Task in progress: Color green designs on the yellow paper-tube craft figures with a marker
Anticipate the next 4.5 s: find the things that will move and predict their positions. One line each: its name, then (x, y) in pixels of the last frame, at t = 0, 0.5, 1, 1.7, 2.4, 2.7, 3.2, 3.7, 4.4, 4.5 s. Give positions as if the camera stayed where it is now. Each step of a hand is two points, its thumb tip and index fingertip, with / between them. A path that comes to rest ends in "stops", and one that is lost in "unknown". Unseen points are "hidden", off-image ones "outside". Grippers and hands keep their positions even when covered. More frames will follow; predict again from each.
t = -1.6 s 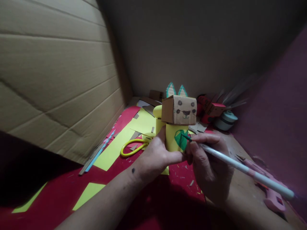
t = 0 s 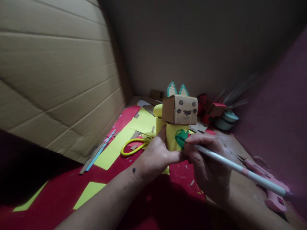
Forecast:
white marker with green tip: (232, 165) (231, 164) (235, 165) (230, 165) (232, 165) (226, 168) (223, 170) stops

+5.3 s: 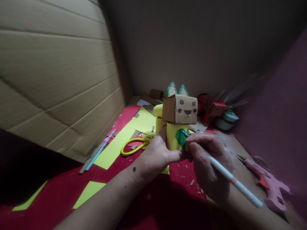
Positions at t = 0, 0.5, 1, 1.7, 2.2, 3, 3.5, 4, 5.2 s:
white marker with green tip: (222, 169) (221, 170) (221, 169) (232, 166) (234, 168) (233, 168) (249, 168) (244, 166) (246, 166)
left hand: (199, 157)/(189, 126) (198, 157)/(189, 128) (199, 157)/(189, 127) (194, 155)/(188, 130) (190, 156)/(187, 130) (188, 156)/(185, 131) (192, 156)/(189, 137) (192, 157)/(187, 142) (190, 156)/(186, 136)
right hand: (190, 144)/(188, 145) (187, 146)/(184, 150) (186, 145)/(184, 148) (198, 143)/(196, 145) (195, 146)/(194, 150) (190, 146)/(191, 155) (204, 146)/(205, 153) (202, 142)/(200, 150) (203, 143)/(202, 154)

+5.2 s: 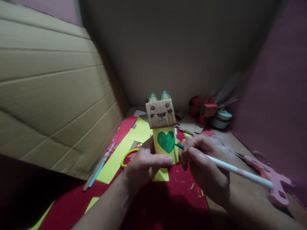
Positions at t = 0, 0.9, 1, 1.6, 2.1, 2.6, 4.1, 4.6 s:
right hand: (188, 148)/(188, 158) (188, 145)/(189, 150) (188, 143)/(188, 148) (187, 144)/(187, 151) (185, 144)/(186, 153) (186, 143)/(185, 150) (182, 148)/(183, 155) (182, 147)/(183, 154)

